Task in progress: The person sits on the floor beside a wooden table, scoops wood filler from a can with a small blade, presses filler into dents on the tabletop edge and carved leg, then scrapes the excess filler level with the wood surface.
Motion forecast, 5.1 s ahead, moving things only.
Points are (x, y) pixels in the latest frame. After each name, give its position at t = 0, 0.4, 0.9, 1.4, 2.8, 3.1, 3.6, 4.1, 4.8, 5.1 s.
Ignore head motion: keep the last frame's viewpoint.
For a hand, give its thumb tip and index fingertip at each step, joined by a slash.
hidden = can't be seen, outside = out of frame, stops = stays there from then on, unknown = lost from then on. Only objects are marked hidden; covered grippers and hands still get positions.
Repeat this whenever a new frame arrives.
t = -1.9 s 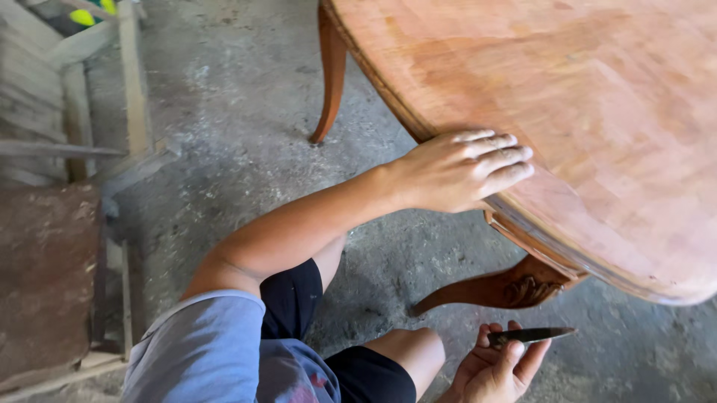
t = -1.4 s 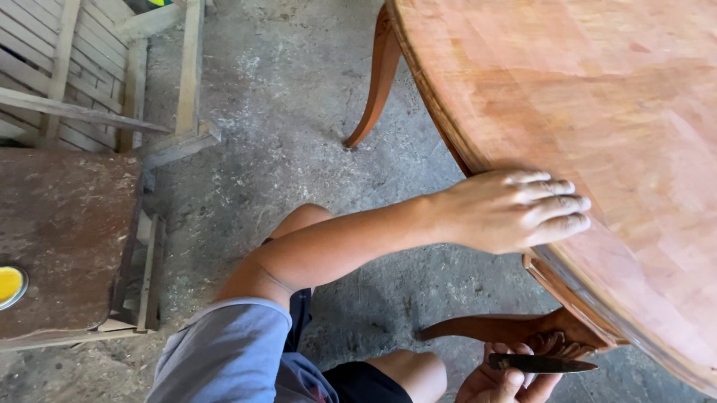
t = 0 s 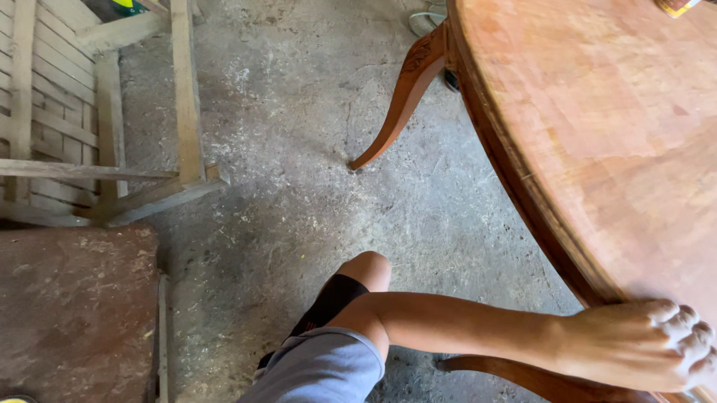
left hand: (692, 368)/(682, 348) (686, 385)/(663, 361) (666, 367)/(697, 342) (633, 359)/(676, 366) (537, 318)/(546, 280) (542, 315)/(555, 277) (542, 279)/(553, 246) (538, 278)/(550, 247) (530, 276)/(546, 251) (531, 278)/(546, 250)
right hand: (616, 355)/(639, 353) (612, 339)/(637, 339) outside outside outside outside outside (574, 365)/(601, 374) outside outside

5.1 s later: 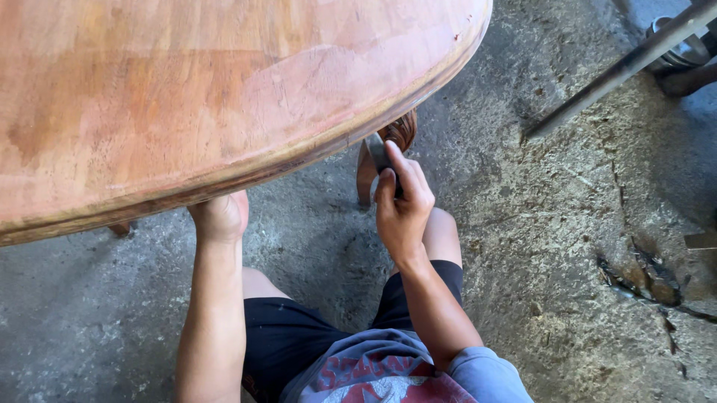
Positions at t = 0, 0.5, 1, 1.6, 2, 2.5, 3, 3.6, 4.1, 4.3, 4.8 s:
small dark-handled blade: (382, 160) (396, 153) (429, 123) (470, 71) (468, 72) (466, 72) hidden hidden hidden hidden hidden
left hand: (213, 172)/(198, 123) (207, 173)/(189, 124) (198, 177)/(186, 133) (208, 177)/(193, 149) (205, 177)/(190, 150) (210, 171)/(197, 150) (209, 170)/(214, 157) (215, 164)/(231, 163) (219, 164)/(227, 159) (223, 166)/(225, 161) (219, 161)/(229, 163)
right hand: (388, 170)/(387, 145) (399, 172)/(404, 157) (441, 131)/(436, 119) (452, 91)/(440, 82) (450, 89)/(432, 82) (447, 88)/(434, 86) (434, 91)/(430, 86) (437, 84)/(448, 92) (422, 96)/(424, 93) (415, 84)/(411, 77) (420, 94)/(412, 84)

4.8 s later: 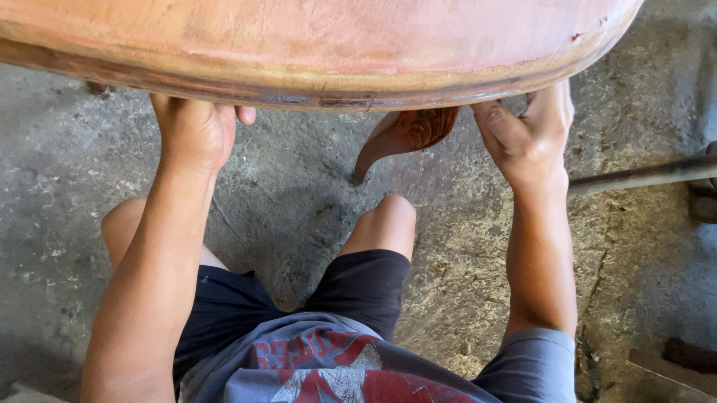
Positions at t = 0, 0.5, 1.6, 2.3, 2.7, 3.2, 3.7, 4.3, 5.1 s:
small dark-handled blade: hidden hidden hidden hidden hidden (435, 124) (406, 214) (395, 212) (319, 193)
left hand: (213, 56)/(224, 64) (207, 55)/(219, 60) (209, 60)/(218, 66) (205, 56)/(217, 66) (204, 53)/(221, 64) (226, 53)/(242, 58) (147, 46)/(158, 5) outside outside
right hand: (475, 91)/(472, 75) (463, 82)/(465, 77) (465, 86)/(461, 71) (462, 90)/(462, 99) (472, 95)/(468, 104) (462, 132)/(451, 117) (405, 224)/(411, 206) (394, 226)/(399, 204) (324, 205)/(323, 187)

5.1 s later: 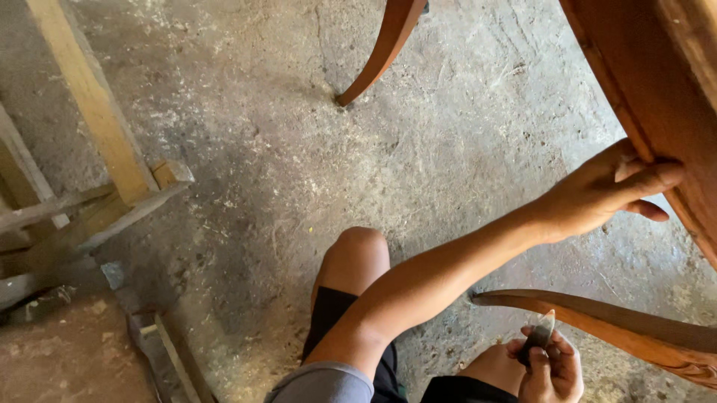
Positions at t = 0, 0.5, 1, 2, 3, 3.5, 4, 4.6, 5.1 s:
small dark-handled blade: (539, 336) (538, 343) (614, 348) outside outside outside outside outside outside
left hand: (661, 173)/(676, 163) (657, 176)/(668, 162) (611, 170)/(629, 141) (587, 166)/(563, 173) outside outside outside outside outside

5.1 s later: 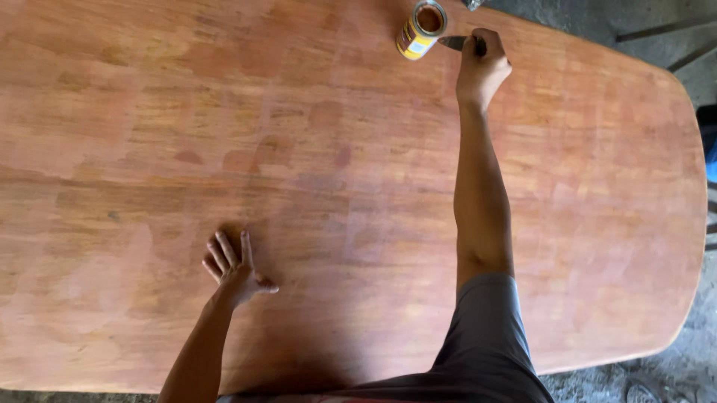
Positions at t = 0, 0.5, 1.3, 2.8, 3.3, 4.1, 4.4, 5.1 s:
small dark-handled blade: (460, 44) (444, 22) (431, 48) (475, 391) outside outside outside (685, 350)
left hand: (288, 286)/(240, 221) (285, 289)/(240, 225) (282, 286)/(241, 226) (289, 275)/(247, 213) (425, 354)/(437, 323) (586, 380)/(613, 357) (642, 374)/(666, 349) (593, 339)/(598, 320)
right hand: (473, 25)/(476, 21) outside (435, 41)/(434, 29) (472, 401)/(469, 390) outside outside outside (690, 354)/(682, 346)

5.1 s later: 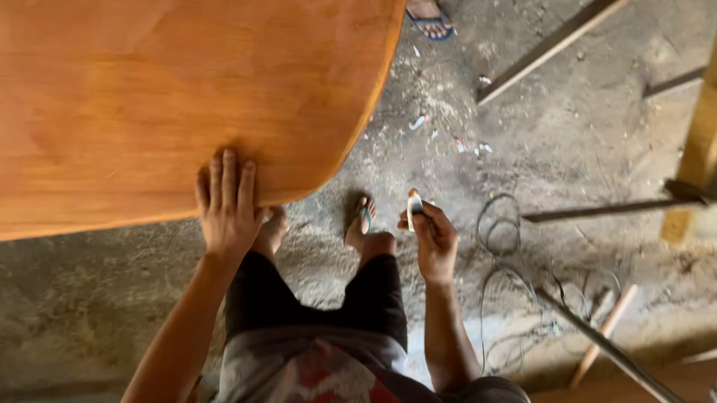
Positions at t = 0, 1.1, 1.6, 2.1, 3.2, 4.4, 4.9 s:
small dark-handled blade: (414, 208) (378, 115) (363, 122) (371, 117) (347, 129) (355, 142) (348, 135)
left hand: (266, 197)/(248, 161) (224, 162)/(219, 149) unknown
right hand: (418, 214)/(413, 202) (381, 125)/(381, 115) (364, 129)/(365, 119) (375, 120)/(375, 111) (381, 138)/(347, 136) (381, 144)/(365, 143) (380, 140)/(357, 140)

